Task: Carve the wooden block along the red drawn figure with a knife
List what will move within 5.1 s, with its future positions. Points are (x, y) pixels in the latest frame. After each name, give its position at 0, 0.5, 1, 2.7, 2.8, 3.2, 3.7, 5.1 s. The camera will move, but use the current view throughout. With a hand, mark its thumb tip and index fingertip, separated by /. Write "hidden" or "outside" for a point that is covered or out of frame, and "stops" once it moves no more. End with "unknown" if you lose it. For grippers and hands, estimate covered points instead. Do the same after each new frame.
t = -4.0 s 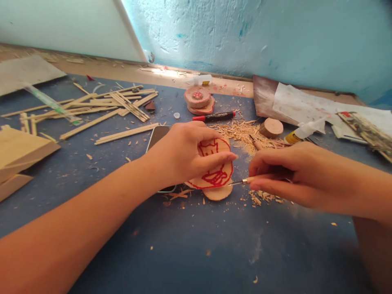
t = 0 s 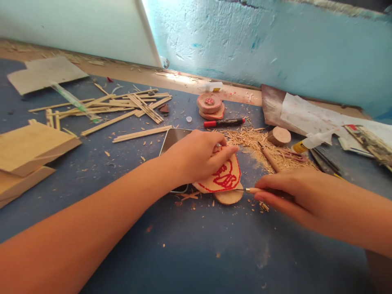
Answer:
wooden block with red drawn figure: (219, 171) (223, 165) (229, 162) hidden (227, 160) (220, 163) (221, 153) (225, 154)
wood-handled carving knife: hidden (268, 170) (275, 162) (259, 179) (258, 182) (251, 184) stops
left hand: (235, 149)/(223, 157) (231, 127)/(225, 140) (233, 124)/(229, 133) unknown

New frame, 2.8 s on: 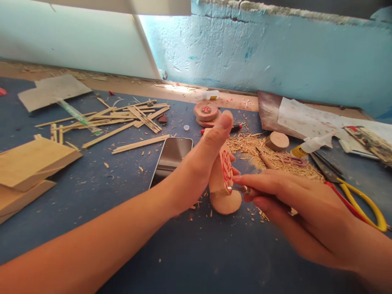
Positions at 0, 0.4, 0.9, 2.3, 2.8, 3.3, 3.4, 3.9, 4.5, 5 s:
wooden block with red drawn figure: (222, 170) (216, 172) (215, 163) (220, 163) (220, 164) (220, 165) (225, 169) (237, 150) (214, 169) (212, 173)
wood-handled carving knife: (254, 192) (248, 194) (246, 196) (247, 196) (249, 197) (244, 202) (252, 199) (278, 155) (265, 175) (260, 166)
left hand: (236, 109)/(236, 139) (225, 115)/(226, 136) (221, 85)/(212, 139) (225, 115)/(216, 139) unknown
right hand: (257, 199)/(235, 185) (261, 201)/(232, 184) (260, 203)/(231, 189) (262, 205)/(233, 187) (261, 206)/(234, 186) (256, 210)/(230, 193) (261, 207)/(238, 184) (264, 166)/(254, 153) (255, 180)/(246, 176) (272, 188)/(259, 179)

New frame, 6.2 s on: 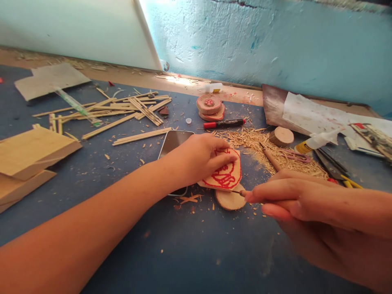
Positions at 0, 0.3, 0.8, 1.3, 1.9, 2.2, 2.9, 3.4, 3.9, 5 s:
wood-handled carving knife: (279, 203) (280, 207) (264, 205) (284, 197) (288, 193) (288, 199) (284, 191) (285, 198) (284, 186) (282, 196)
left hand: (235, 156)/(230, 159) (235, 156)/(229, 160) (233, 157)/(227, 160) (231, 157)/(227, 158) (227, 157)/(223, 156) (228, 157)/(223, 158) (230, 157)/(223, 158) (227, 163)/(223, 165) (226, 201)/(236, 148) (227, 206)/(236, 150)
right hand: (262, 207)/(268, 233) (266, 209)/(267, 235) (261, 212)/(251, 227) (295, 199)/(271, 216) unknown

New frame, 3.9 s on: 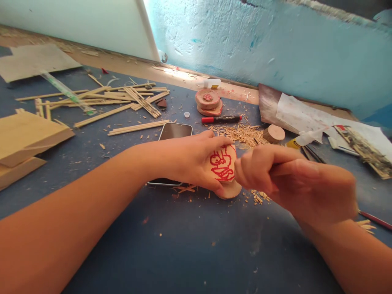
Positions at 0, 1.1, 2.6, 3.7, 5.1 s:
wood-handled carving knife: (276, 169) (273, 179) (280, 188) (287, 185) (290, 188)
left hand: (222, 191)/(232, 143) (223, 195)/(232, 145) (223, 197)/(231, 149) (226, 199)/(230, 148) (222, 195)/(229, 147)

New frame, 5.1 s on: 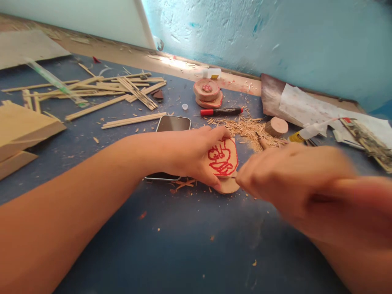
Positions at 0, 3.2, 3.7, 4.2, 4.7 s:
wood-handled carving knife: (294, 185) (288, 209) (299, 170) (288, 147) (284, 147)

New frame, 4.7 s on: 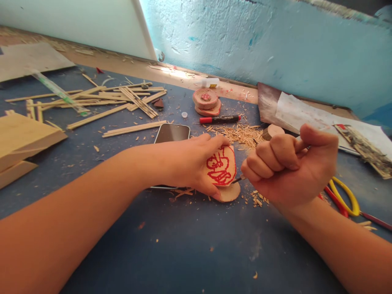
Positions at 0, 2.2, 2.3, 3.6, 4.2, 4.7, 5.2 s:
wood-handled carving knife: (282, 155) (309, 186) (310, 197) (304, 194) (304, 178) (303, 181) (286, 210)
left hand: (218, 197)/(228, 145) (233, 172)/(226, 155) (235, 173)/(228, 156) (235, 172)/(231, 165) (221, 167)/(231, 157) (222, 194)/(238, 157) (221, 198)/(237, 160)

